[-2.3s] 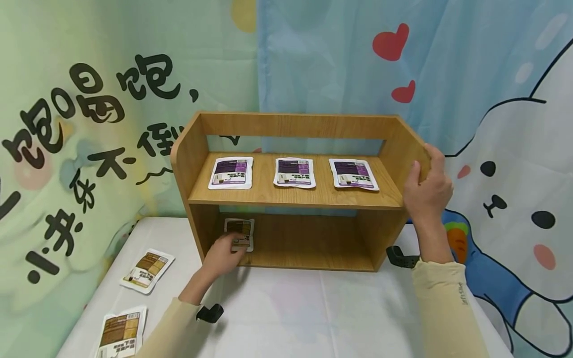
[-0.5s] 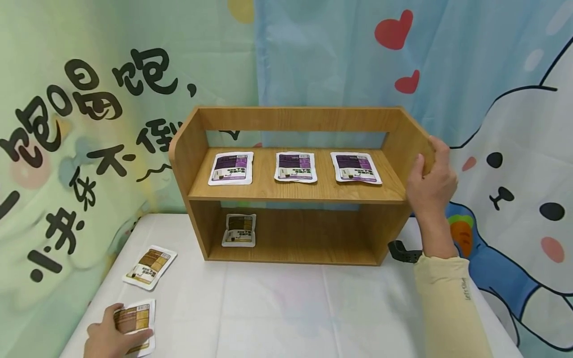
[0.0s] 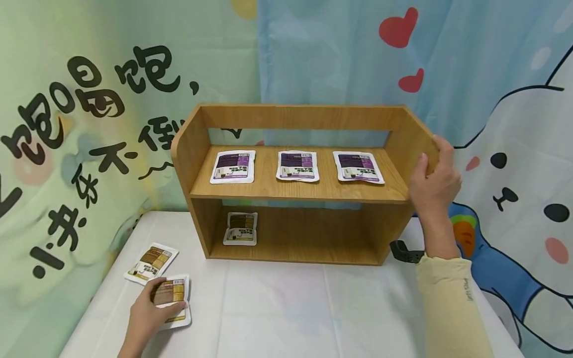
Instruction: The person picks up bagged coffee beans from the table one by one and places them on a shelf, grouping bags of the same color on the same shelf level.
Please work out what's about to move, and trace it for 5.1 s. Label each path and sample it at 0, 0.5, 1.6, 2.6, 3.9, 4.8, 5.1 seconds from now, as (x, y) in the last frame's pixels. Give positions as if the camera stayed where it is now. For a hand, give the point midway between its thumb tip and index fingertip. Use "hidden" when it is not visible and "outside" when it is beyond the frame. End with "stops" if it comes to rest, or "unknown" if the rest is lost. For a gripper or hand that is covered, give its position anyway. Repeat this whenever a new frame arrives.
yellow-brown coffee bag: (170, 302) (221, 290) (278, 236) (288, 229) stops
left hand: (201, 284) (250, 271) (302, 223) (312, 219) (314, 219) (291, 254) (262, 264)

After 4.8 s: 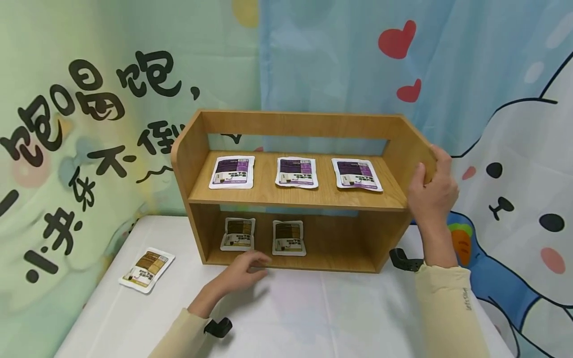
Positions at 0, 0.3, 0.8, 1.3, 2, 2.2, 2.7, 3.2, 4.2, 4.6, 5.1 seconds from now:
yellow-brown coffee bag: (147, 270) (147, 270) (147, 270) (148, 268) (148, 269) (147, 270) (145, 268) (155, 271) (210, 286) (246, 278) (286, 259)
left hand: (289, 260) (259, 269) (209, 259) (186, 246) (186, 252) (184, 253) (179, 254) (188, 255) (239, 269) (273, 264) (310, 246)

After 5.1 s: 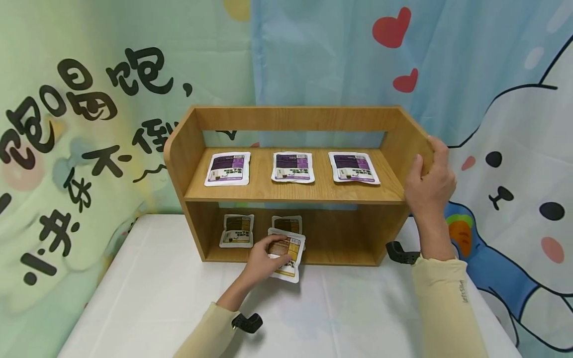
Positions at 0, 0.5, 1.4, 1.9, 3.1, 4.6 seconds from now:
yellow-brown coffee bag: (284, 255) (313, 239) (338, 232) stops
left hand: (308, 242) (336, 227) (358, 223) (356, 226) (354, 227) (318, 250)

